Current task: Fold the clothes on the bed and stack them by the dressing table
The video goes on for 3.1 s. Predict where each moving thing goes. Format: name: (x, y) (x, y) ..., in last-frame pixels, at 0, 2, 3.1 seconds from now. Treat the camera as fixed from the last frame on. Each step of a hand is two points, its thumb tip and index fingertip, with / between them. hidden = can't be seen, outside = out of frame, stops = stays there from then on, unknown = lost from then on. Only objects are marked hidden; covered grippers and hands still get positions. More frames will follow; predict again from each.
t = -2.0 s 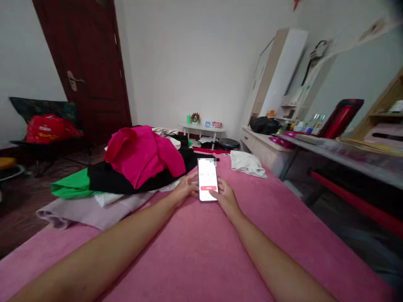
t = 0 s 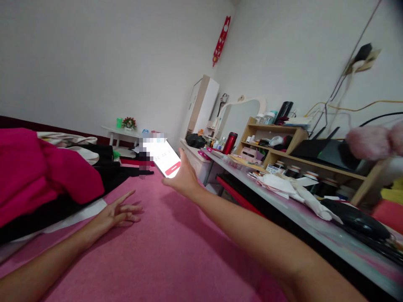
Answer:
smartphone: (163, 157) (314, 214) (314, 214)
left hand: (136, 211)/(134, 191) (137, 220)/(143, 209) (140, 218)/(145, 213)

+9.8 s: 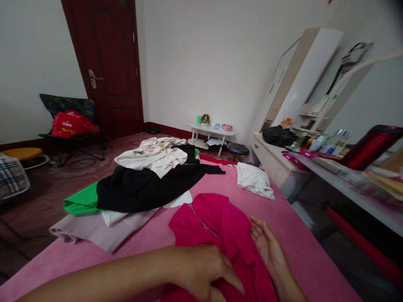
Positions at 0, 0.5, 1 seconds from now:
bright pink T-shirt: (219, 243) (215, 258) (213, 259)
left hand: outside/(247, 286) (204, 216)/(208, 214) (201, 233)/(202, 230)
right hand: (261, 220)/(251, 218) (232, 238)/(229, 224) (237, 247)/(234, 231)

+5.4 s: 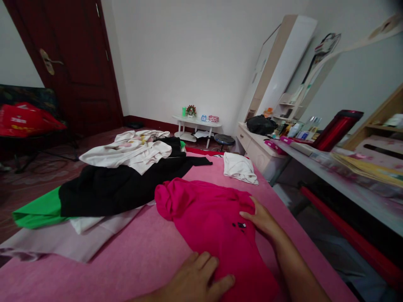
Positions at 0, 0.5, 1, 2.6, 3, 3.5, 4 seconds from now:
bright pink T-shirt: (217, 231) (240, 200) (226, 196) (214, 230) (216, 222) (216, 225) (213, 221)
left hand: (220, 292)/(228, 277) (195, 219)/(209, 212) (183, 143)/(184, 140) (155, 272)/(172, 272) (204, 226)/(210, 210) (203, 213)/(205, 198) (186, 178)/(187, 166)
right hand: (241, 211)/(243, 198) (295, 187)/(300, 181) (266, 160)/(276, 144) (263, 226)/(259, 222) (244, 184)/(249, 182) (261, 184)/(265, 178) (238, 174)/(239, 176)

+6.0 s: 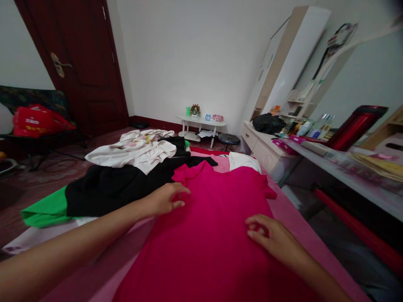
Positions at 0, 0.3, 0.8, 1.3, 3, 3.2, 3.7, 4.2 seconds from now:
bright pink T-shirt: (214, 235) (210, 229) (208, 223) (209, 227) (231, 225) (228, 228) (227, 220) (228, 217)
left hand: (184, 202)/(191, 195) (189, 180)/(194, 166) (186, 168)/(186, 168) (185, 171)/(186, 166) (224, 286)/(225, 293) (215, 214)/(219, 207) (215, 210)/(214, 196) (215, 210)/(213, 195)
right hand: (249, 231)/(245, 227) (231, 190)/(230, 183) unknown

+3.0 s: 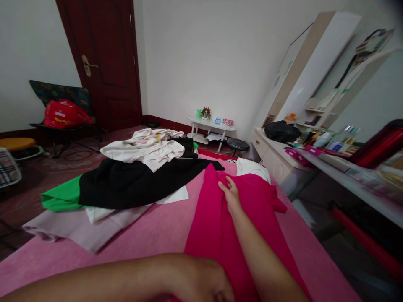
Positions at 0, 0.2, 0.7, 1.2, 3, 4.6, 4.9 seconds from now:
bright pink T-shirt: (234, 235) (231, 238) (230, 229) (232, 227) (238, 236) (221, 246) (223, 237)
left hand: (224, 301)/outside (219, 221)/(224, 214) (219, 217)/(218, 202) (219, 216)/(218, 201) (218, 216)/(220, 203) (220, 183)/(224, 184) (222, 190)/(224, 194)
right hand: (221, 183)/(225, 176) (224, 186)/(225, 176) (229, 174)/(230, 169) (214, 184)/(210, 183) (274, 181)/(274, 183) unknown

